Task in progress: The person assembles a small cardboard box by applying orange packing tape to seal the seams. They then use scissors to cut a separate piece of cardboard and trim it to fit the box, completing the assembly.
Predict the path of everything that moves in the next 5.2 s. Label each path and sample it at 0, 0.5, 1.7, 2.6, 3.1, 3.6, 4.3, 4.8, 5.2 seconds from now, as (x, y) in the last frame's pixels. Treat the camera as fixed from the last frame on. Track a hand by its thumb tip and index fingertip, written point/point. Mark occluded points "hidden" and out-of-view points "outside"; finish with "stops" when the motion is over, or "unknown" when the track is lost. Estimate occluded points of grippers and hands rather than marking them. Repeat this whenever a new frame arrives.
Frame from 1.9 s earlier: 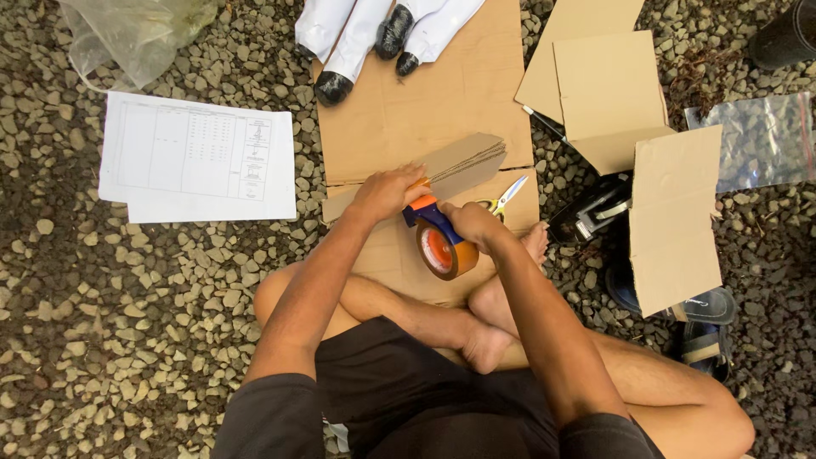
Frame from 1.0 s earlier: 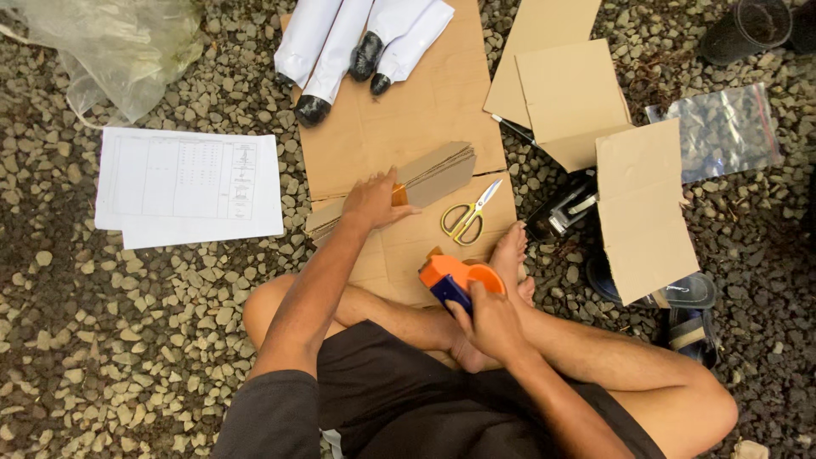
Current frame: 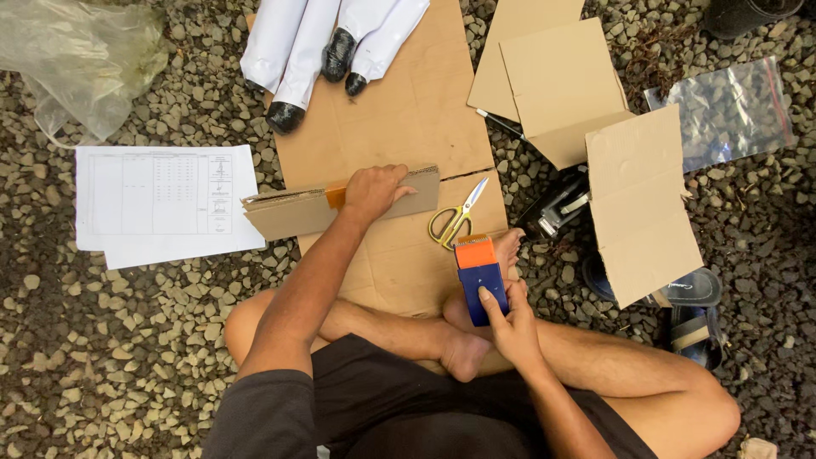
orange and blue tape dispenser: (482, 280) (478, 300) (400, 236) (401, 226) (403, 225) (403, 229) (398, 241) (398, 233) (397, 231)
left hand: (426, 187)/(404, 172) (419, 221)/(430, 208) (386, 165)/(381, 163) (387, 157)/(375, 163) (375, 155)/(348, 107) (376, 201)/(398, 174) (375, 195)/(400, 172) (377, 198)/(384, 162) (390, 191)/(393, 174)
right hand: (484, 291)/(490, 289) (466, 330)/(491, 307) (392, 246)/(407, 248) (393, 230)/(403, 235) (396, 230)/(408, 236) (398, 233)/(408, 236) (393, 240)/(401, 250) (393, 234)/(400, 244) (390, 232)/(400, 243)

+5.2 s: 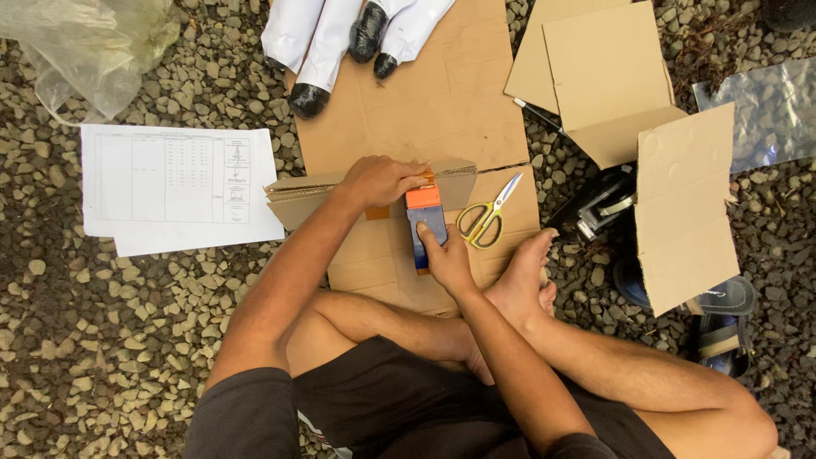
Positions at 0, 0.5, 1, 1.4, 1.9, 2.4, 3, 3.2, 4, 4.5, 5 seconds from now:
orange and blue tape dispenser: (427, 226) (430, 217) (421, 176) (420, 187) (431, 240) (431, 229) (432, 213) (422, 192) (442, 249) (438, 223) (436, 215)
flat folded cardboard box with orange tape: (371, 194) (370, 193) (362, 173) (364, 173) (364, 173) (366, 170) (375, 210) (371, 195) (368, 189) (367, 175) (381, 213)
left hand: (424, 184)/(426, 166) (384, 170)/(381, 164) (396, 220)/(379, 127) (390, 205)/(380, 123) (390, 210)/(381, 123) (393, 202)/(383, 115) (394, 202)/(397, 183) (396, 183)/(384, 140) (389, 207)/(372, 134) (396, 202)/(375, 122) (402, 200)/(398, 170)
right hand: (420, 226)/(429, 238) (425, 212)/(432, 222) (410, 153)/(424, 179) (413, 176)/(433, 201) (429, 233)/(440, 250) (429, 223)/(435, 237) (431, 203)/(444, 223) (417, 181)/(433, 206) (439, 245)/(453, 255) (435, 220)/(449, 232) (433, 202)/(448, 227)

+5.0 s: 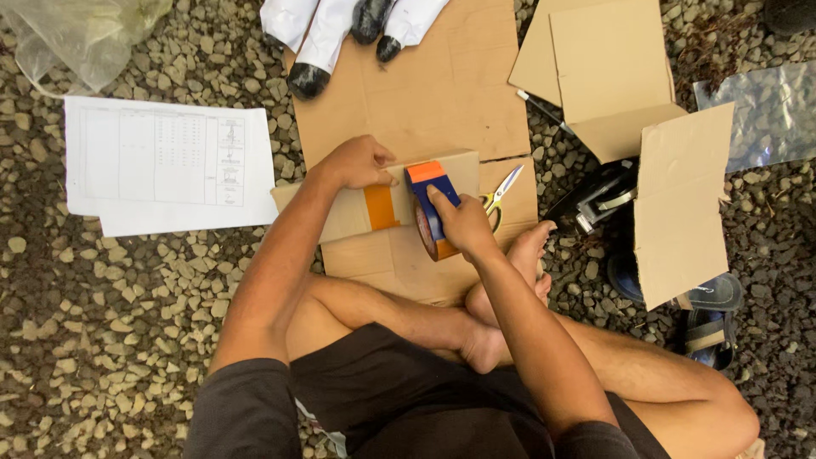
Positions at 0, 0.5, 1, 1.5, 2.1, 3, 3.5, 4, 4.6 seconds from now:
orange and blue tape dispenser: (433, 204) (428, 186) (442, 260) (438, 246) (433, 239) (455, 291) (475, 305) (478, 306) (475, 284)
flat folded cardboard box with orange tape: (377, 200) (374, 182) (375, 179) (375, 171) (374, 163) (394, 138) (375, 159) (376, 182) (374, 192)
left hand: (399, 188)/(395, 157) (399, 216)/(387, 135) (395, 212)/(386, 129) (398, 203)/(383, 120) (391, 204)/(404, 116) (412, 115)/(397, 95) (380, 119)/(337, 120) (410, 185)/(389, 164) (426, 224)/(447, 246)
right hand: (431, 191)/(445, 216) (426, 166)/(438, 195) (440, 254)/(455, 269) (436, 237)/(449, 252) (434, 215)/(439, 234) (456, 295)/(464, 301) (478, 309)/(481, 312) (483, 310)/(485, 315) (477, 306)/(492, 291)

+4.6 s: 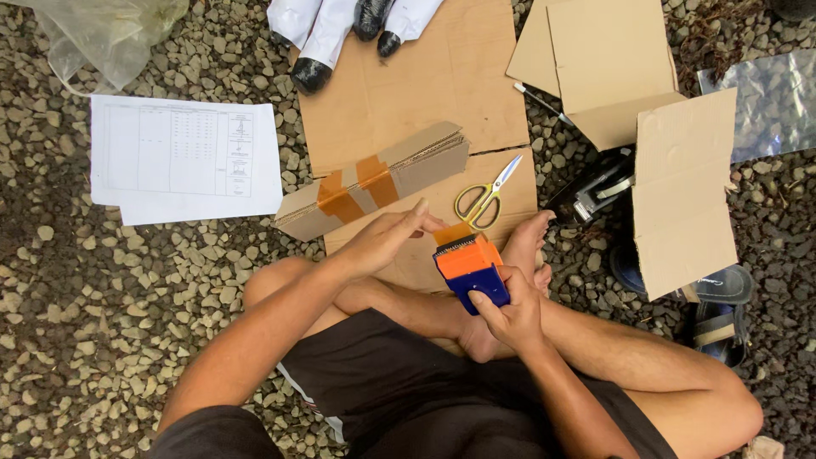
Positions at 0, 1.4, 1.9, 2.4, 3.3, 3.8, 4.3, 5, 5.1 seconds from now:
orange and blue tape dispenser: (472, 272) (436, 195) (438, 213) (438, 229) (435, 209) (430, 191) (427, 189) (438, 234) (436, 224)
left hand: (420, 208)/(443, 233) (397, 182)/(405, 119) (403, 183)/(428, 151) (407, 184)/(428, 154) (427, 163)/(426, 136) (405, 141)/(396, 137) (396, 208)/(385, 124) stops
right hand: (474, 293)/(489, 279) (437, 192)/(447, 207) (437, 211)/(445, 226) (437, 221)/(449, 231) (434, 201)/(446, 218) (426, 175)/(444, 199) (425, 173)/(443, 197) (437, 226)/(454, 239) (433, 216)/(452, 228)

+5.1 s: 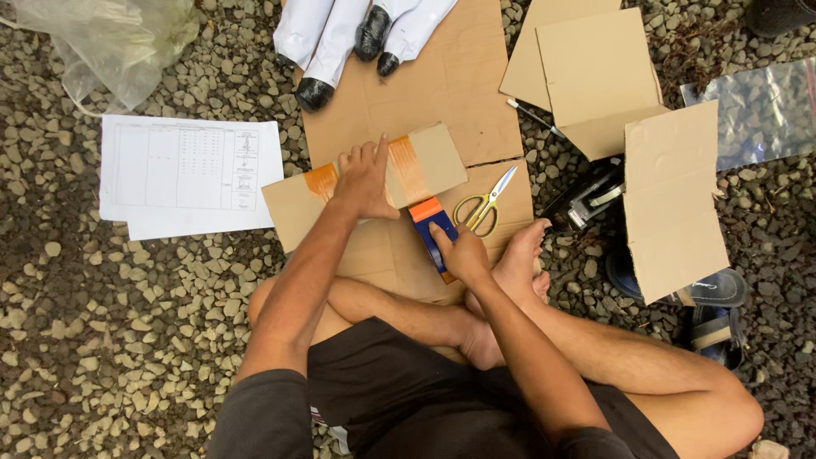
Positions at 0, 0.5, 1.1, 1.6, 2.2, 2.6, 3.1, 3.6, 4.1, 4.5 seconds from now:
orange and blue tape dispenser: (435, 233) (434, 230) (433, 251) (432, 252) (427, 203) (432, 204) (445, 262) (438, 259) (458, 288) (472, 322)
flat folded cardboard box with orange tape: (365, 187) (372, 222) (362, 212) (362, 209) (363, 218) (364, 213) (362, 209) (360, 214) (355, 201) (352, 201)
left hand: (396, 218)/(383, 133) (394, 208)/(384, 199) (398, 230)/(379, 154) (398, 229)/(376, 154) (392, 199)/(377, 177) (402, 241)/(386, 159) (398, 236)/(379, 155) (403, 241)/(381, 155) (418, 222)/(373, 152) (402, 217)/(396, 148)
right hand: (432, 226)/(451, 238) (433, 219)/(446, 236) (432, 246)/(452, 263) (430, 247)/(447, 258) (423, 182)/(442, 211) (433, 184)/(447, 214) (445, 255)/(462, 268) (437, 238)/(442, 259) (460, 275)/(464, 290) (477, 311)/(479, 322)

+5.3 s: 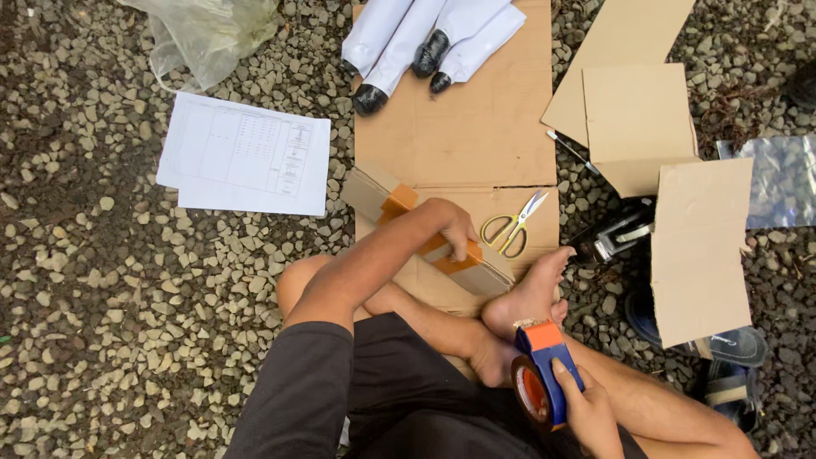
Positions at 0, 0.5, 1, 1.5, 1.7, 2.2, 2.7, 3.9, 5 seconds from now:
orange and blue tape dispenser: (544, 372) (508, 324) (477, 321) (442, 291) (430, 282) (409, 245) (409, 238) (409, 236) (474, 279)
left hand: (449, 263)/(477, 250) (441, 236)/(443, 208) (425, 287)/(434, 276) (400, 254)/(400, 254) (395, 251)/(395, 250) (349, 189)/(345, 191) (356, 189)/(351, 192) (362, 214)/(369, 185) (352, 223)/(365, 195)
right hand: (558, 366)/(547, 370) (507, 352)/(525, 329) (476, 358)/(498, 316) (444, 320)/(470, 295) (429, 306)/(457, 285) (403, 252)/(438, 254) (399, 242)/(439, 248) (396, 239)/(439, 248) (468, 288)/(501, 289)

